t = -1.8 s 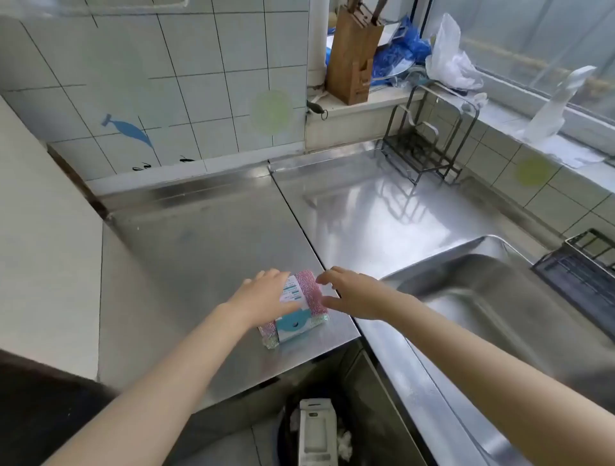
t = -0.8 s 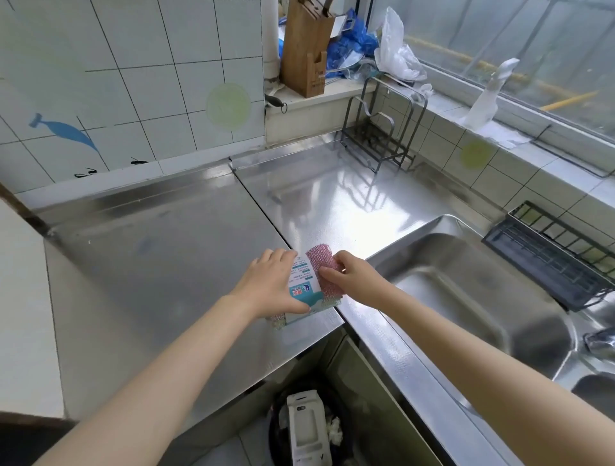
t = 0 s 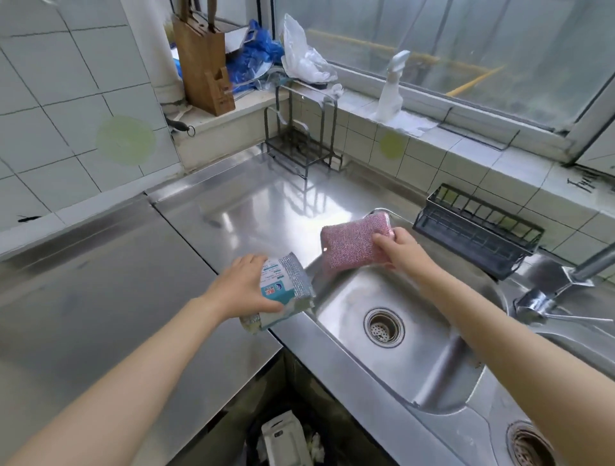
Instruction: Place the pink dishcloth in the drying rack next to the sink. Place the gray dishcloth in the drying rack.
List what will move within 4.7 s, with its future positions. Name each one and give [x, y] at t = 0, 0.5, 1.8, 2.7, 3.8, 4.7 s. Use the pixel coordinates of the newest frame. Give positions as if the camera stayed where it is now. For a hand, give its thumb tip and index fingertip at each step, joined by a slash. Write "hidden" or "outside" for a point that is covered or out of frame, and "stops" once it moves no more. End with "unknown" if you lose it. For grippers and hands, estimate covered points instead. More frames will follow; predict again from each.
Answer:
pink dishcloth sponge: [356, 242] [484, 192] [484, 184] [504, 147] stops
blue-gray dishcloth sponge: [295, 279] [398, 229] [426, 210] [434, 204] [468, 192] [468, 197]
white and teal cardboard packaging: [275, 288] [383, 238] [411, 215] [419, 214] [405, 219] [409, 218]
left hand: [288, 303]/[273, 252] [390, 253]/[373, 216] [417, 228]/[406, 197] [424, 227]/[414, 196] [409, 228]/[400, 203] [413, 229]/[407, 204]
right hand: [371, 235]/[372, 237] [484, 205]/[485, 199] [479, 204]/[499, 196] [428, 208]/[432, 205] [478, 199]/[486, 199] [481, 205]/[500, 195]

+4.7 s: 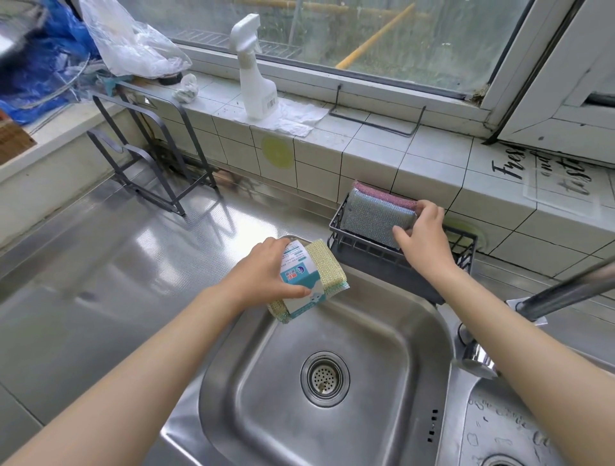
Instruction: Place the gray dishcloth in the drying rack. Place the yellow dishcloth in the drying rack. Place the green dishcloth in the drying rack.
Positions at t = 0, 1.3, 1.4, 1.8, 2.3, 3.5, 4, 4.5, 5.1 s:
blue-gray dishcloth sponge: [377, 217] [381, 204] stops
yellow dishcloth sponge: [322, 269] [378, 208] [378, 207] [371, 221] [376, 225] [373, 217] stops
green dishcloth sponge: hidden [313, 275] [316, 274] [317, 277] [318, 278] [307, 298] [347, 220] [370, 228] [370, 234]
white dishcloth sponge: hidden hidden hidden hidden hidden hidden [288, 306] [300, 305] [304, 305]
white and teal cardboard packaging: [300, 278] [288, 282] [291, 283] [293, 284] [293, 285] [280, 315] [259, 319] [270, 317] [275, 317]
left hand: [311, 290]/[299, 248] [298, 292]/[285, 247] [301, 292]/[289, 248] [303, 295]/[291, 253] [304, 298]/[292, 256] [293, 331]/[279, 273] [273, 332]/[255, 276] [286, 327]/[268, 278] [288, 327]/[275, 278]
right hand: [395, 224]/[417, 203] [398, 207]/[407, 197] [399, 209]/[408, 200] [389, 229]/[401, 222] [398, 240]/[414, 222] [305, 299]/[303, 284] [372, 226]/[370, 209] [392, 234]/[398, 224] [391, 246]/[404, 230]

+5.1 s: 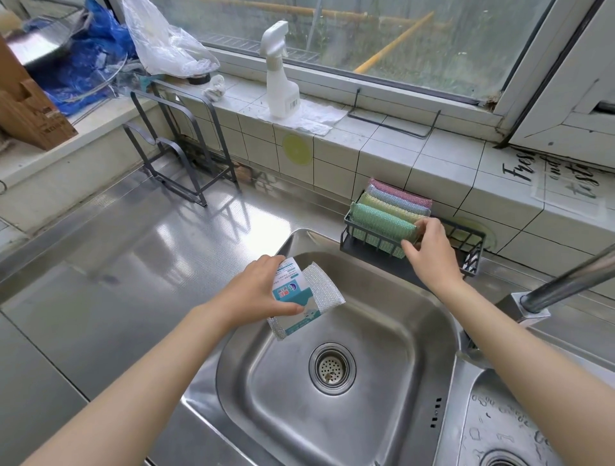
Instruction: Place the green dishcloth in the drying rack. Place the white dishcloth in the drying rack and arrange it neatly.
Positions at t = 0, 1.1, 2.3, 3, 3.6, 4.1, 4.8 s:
white dishcloth sponge: [319, 288] [239, 341] [128, 429] [129, 426] [212, 347] [325, 279] [388, 211]
white and teal cardboard packaging: [292, 298] [209, 371] outside outside outside hidden hidden
left hand: [304, 307]/[293, 263] [224, 384]/[202, 314] outside outside [185, 371]/[168, 334] [292, 283]/[291, 265] [356, 197]/[364, 188]
right hand: [402, 239]/[416, 225] [243, 344]/[248, 343] [140, 405]/[145, 393] [142, 402]/[147, 389] [228, 333]/[230, 320] [345, 277]/[345, 265] [406, 223]/[417, 224]

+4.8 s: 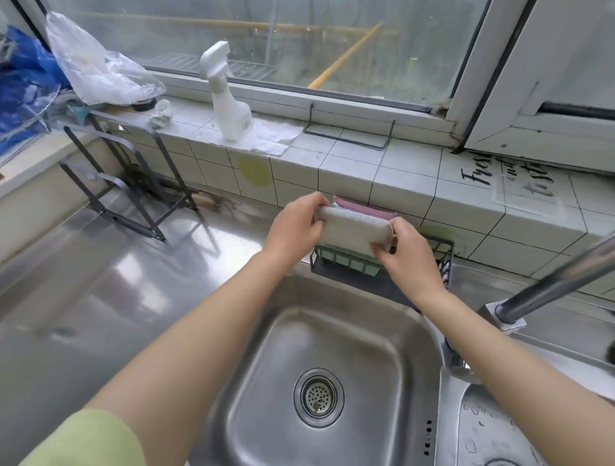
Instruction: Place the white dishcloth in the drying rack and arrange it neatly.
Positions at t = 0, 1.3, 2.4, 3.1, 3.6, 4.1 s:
green dishcloth sponge: [351, 261] [351, 261] [351, 233] stops
white dishcloth sponge: [353, 232] [351, 248] stops
left hand: [318, 220]/[326, 209] [325, 278]/[335, 245] [333, 229]/[316, 217] [335, 232]/[325, 234] [332, 230]/[328, 229] [331, 229]/[325, 225]
right hand: [372, 241]/[384, 242] [365, 285]/[363, 244] [374, 237]/[394, 220] [349, 245]/[374, 227] [362, 259]/[381, 239] [369, 239]/[395, 216]

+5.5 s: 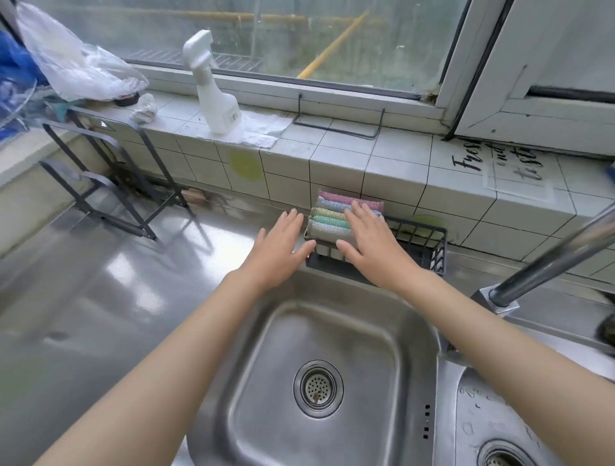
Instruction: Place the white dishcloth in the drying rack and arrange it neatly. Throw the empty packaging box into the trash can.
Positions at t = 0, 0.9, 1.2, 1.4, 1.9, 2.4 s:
left hand: [312, 239]/[301, 211] outside/[20, 463] outside outside outside outside
right hand: [338, 239]/[346, 206] outside outside outside outside outside

